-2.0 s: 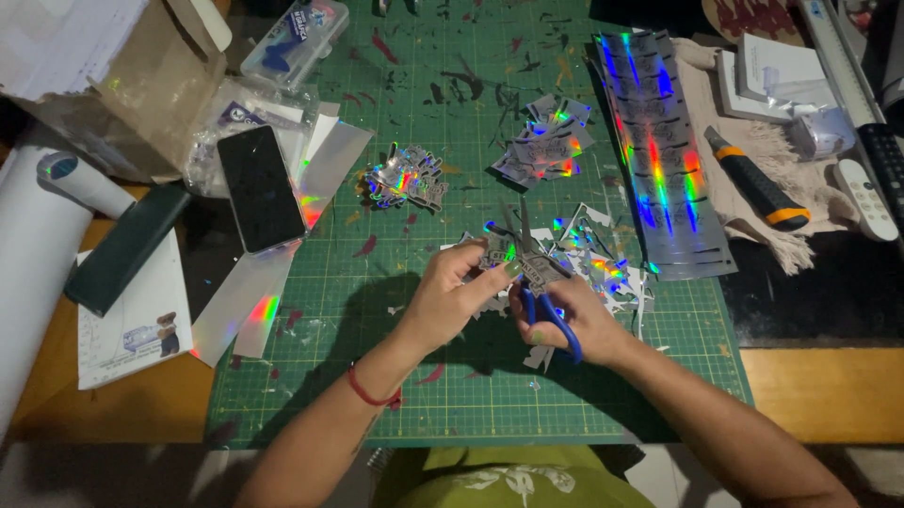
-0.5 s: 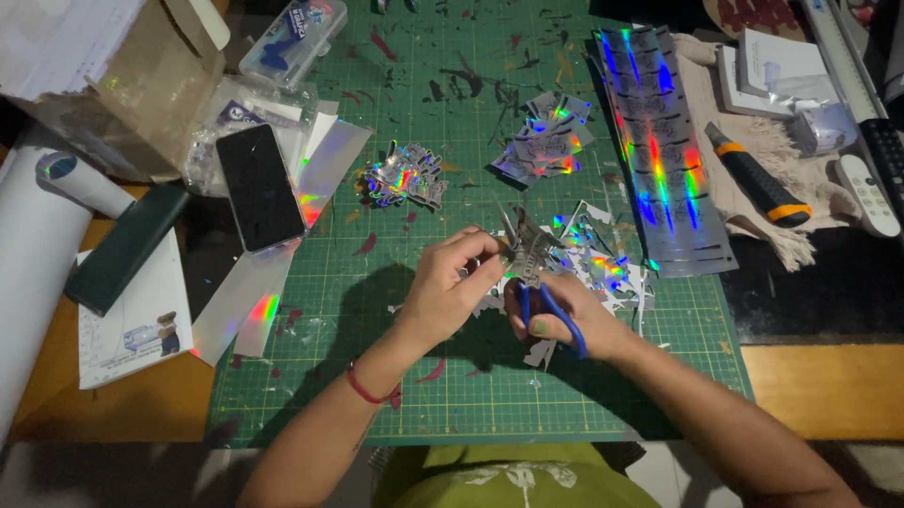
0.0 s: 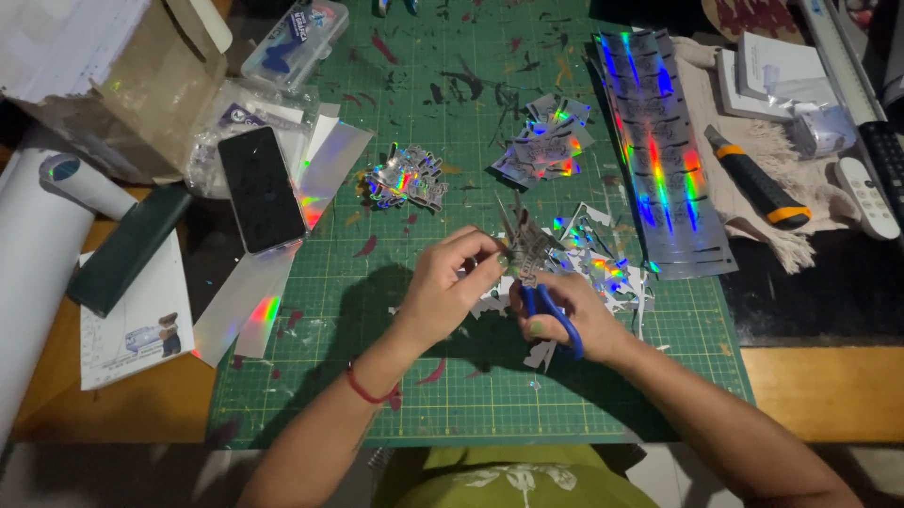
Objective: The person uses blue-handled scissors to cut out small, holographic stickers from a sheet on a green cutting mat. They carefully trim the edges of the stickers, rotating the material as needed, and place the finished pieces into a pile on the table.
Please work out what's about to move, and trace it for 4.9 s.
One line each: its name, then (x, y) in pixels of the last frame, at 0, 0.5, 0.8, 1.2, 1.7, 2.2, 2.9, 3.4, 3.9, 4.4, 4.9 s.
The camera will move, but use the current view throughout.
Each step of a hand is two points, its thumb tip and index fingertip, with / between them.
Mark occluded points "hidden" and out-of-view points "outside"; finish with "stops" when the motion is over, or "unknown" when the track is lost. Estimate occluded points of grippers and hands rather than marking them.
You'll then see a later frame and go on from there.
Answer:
blue-handled scissors: (533, 286) (531, 283) (530, 282) (529, 280) (529, 280) (529, 283) (528, 287) (532, 287) (536, 282) (564, 249) (654, 202)
small trimmed holographic sticker: (523, 250) (513, 252) (510, 252) (511, 251) (508, 249) (506, 252) (500, 256) (487, 249) (484, 246) (363, 161) (384, 169)
left hand: (502, 259)/(505, 271) (491, 246)/(492, 255) (489, 243)/(491, 248) (495, 249)/(494, 248) (490, 242)/(496, 249) (488, 241)/(491, 259) (493, 251)/(495, 270) (488, 249)/(483, 270) (489, 252)/(483, 271) (371, 168)/(366, 178) (383, 157)/(382, 138)
right hand: (524, 329)/(519, 319) (521, 324)/(520, 317) (520, 326)/(521, 318) (519, 324)/(520, 318) (517, 323)/(521, 319) (516, 326)/(521, 317) (511, 331)/(516, 329) (511, 338)/(528, 334) (517, 317)/(525, 313) (532, 288)/(517, 271) (642, 236)/(596, 223)

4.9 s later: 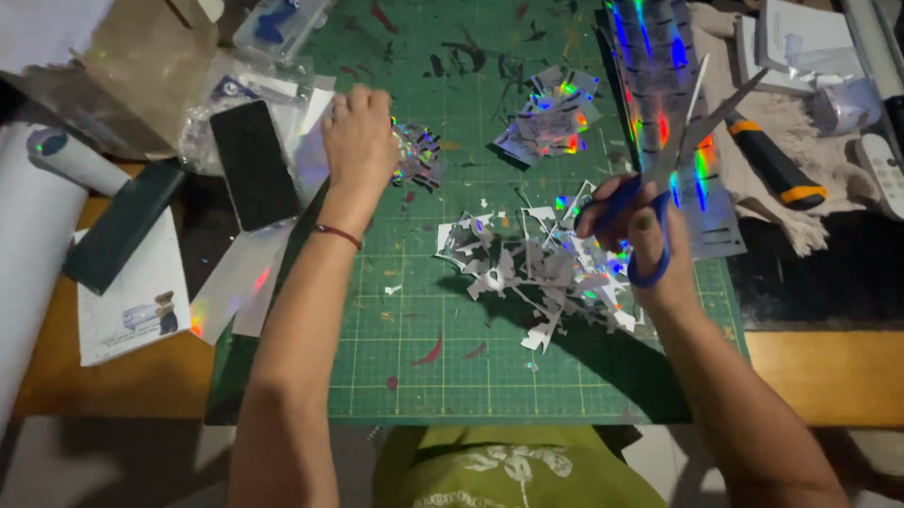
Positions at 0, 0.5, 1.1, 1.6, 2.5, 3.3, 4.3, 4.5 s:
blue-handled scissors: (660, 178) (683, 168) (670, 180) (633, 182) (527, 260) (536, 258) (533, 258) (560, 235)
small trimmed holographic sticker: (380, 142) (399, 149) stops
rectangular holographic sticker piece: (537, 137) (537, 137) (559, 120) (545, 217) (506, 167) (496, 166) (525, 190) (484, 155)
left hand: (380, 130)/(380, 110) (537, 137)/(517, 110) (535, 137)/(526, 138) (517, 240)/(530, 196) (487, 209)/(500, 172) (493, 208)/(496, 227) (492, 212)/(502, 202) (466, 198)/(471, 217)
right hand: (645, 213)/(599, 200) (661, 201)/(616, 193) (616, 206)/(617, 179) (566, 236)/(592, 193) (510, 306)/(510, 281) (521, 303)/(503, 274) (520, 303)/(507, 306) (541, 294)/(510, 263)

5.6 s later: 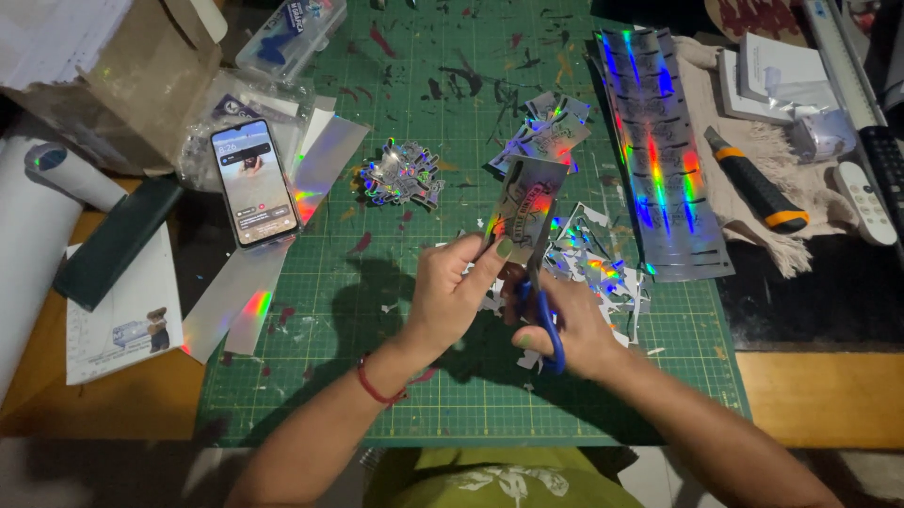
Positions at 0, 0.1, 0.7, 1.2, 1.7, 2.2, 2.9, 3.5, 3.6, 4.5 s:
rectangular holographic sticker piece: (525, 207) (523, 206) (519, 202) (520, 198) (523, 194) (526, 203) (546, 220) (542, 224) (541, 226) (540, 243)
left hand: (499, 244)/(493, 284) (501, 244)/(493, 286) (500, 238)/(511, 272) (504, 235)/(510, 271) (489, 239)/(496, 265) (491, 236)/(500, 267) (504, 245)/(504, 276) (496, 240)/(492, 272) stops
right hand: (502, 341)/(517, 309) (501, 342)/(516, 310) (501, 328)/(514, 307) (510, 323)/(516, 304) (509, 325)/(516, 303) (502, 330)/(510, 307) (505, 336)/(506, 306) (513, 338)/(514, 316) (512, 340)/(515, 318) (509, 352)/(508, 325)

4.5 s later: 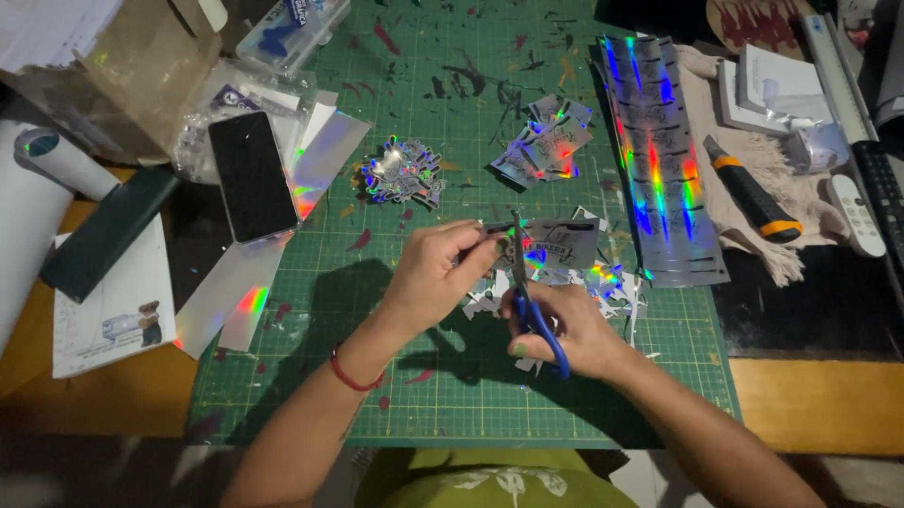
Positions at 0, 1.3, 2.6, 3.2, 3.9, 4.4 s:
blue-handled scissors: (521, 291) (543, 291) (546, 294) (548, 297) (549, 291) (545, 287)
rectangular holographic sticker piece: (544, 244) (540, 229) (520, 267) (529, 271) (532, 268) (525, 258)
left hand: (493, 242)/(489, 270) (522, 267)/(513, 310) (524, 262)/(501, 295) (530, 268)/(527, 310) (531, 267)/(527, 293) (530, 259)/(533, 289)
right hand: (510, 352)/(507, 325) (524, 353)/(510, 319) (535, 348)/(511, 319) (537, 360)/(501, 315) (527, 351)/(501, 310) (524, 338)/(514, 319)

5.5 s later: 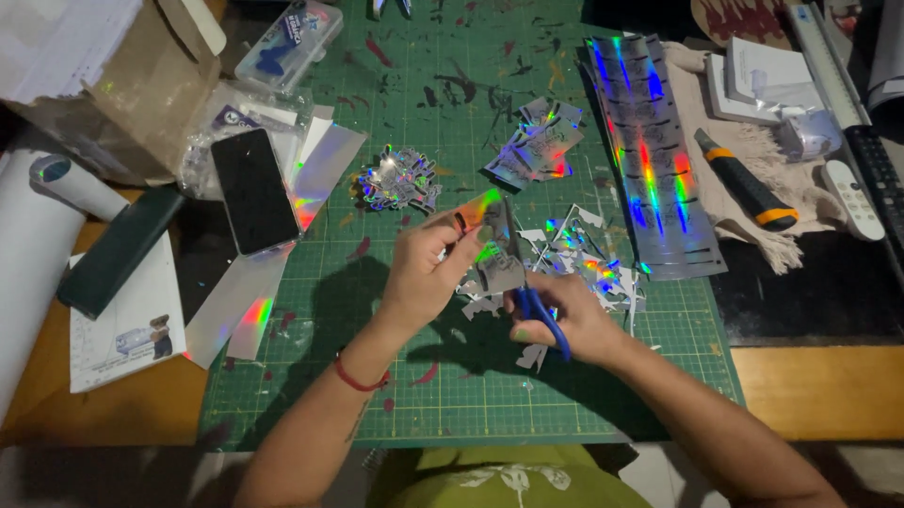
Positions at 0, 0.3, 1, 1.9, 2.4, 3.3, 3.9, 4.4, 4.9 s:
rectangular holographic sticker piece: (484, 241) (490, 245) (486, 245) (496, 251) (497, 252) (523, 262) (501, 253) (494, 249) (492, 249)
left hand: (481, 232)/(464, 266) (487, 237)/(465, 268) (485, 231)/(473, 260) (487, 240)/(474, 262) (491, 239)/(472, 266) (514, 262)/(513, 291) (492, 257)/(483, 277) (489, 234)/(460, 267) (487, 232)/(464, 262)

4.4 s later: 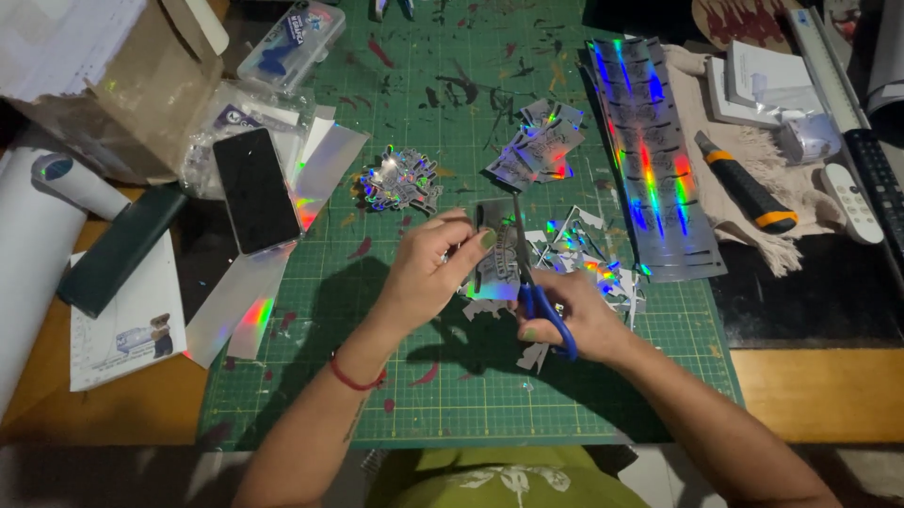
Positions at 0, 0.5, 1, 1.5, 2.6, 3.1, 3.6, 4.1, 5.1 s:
rectangular holographic sticker piece: (496, 250) (495, 250) (497, 238) (509, 225) (491, 250) (499, 250) (518, 260) (520, 258) (509, 265)
left hand: (492, 235)/(463, 268) (489, 234)/(466, 263) (489, 233)/(478, 252) (490, 235)/(484, 270) (461, 253)/(452, 272) (490, 259)/(478, 286) (513, 270)/(499, 291) (510, 268)/(499, 291) (489, 252)/(496, 263)

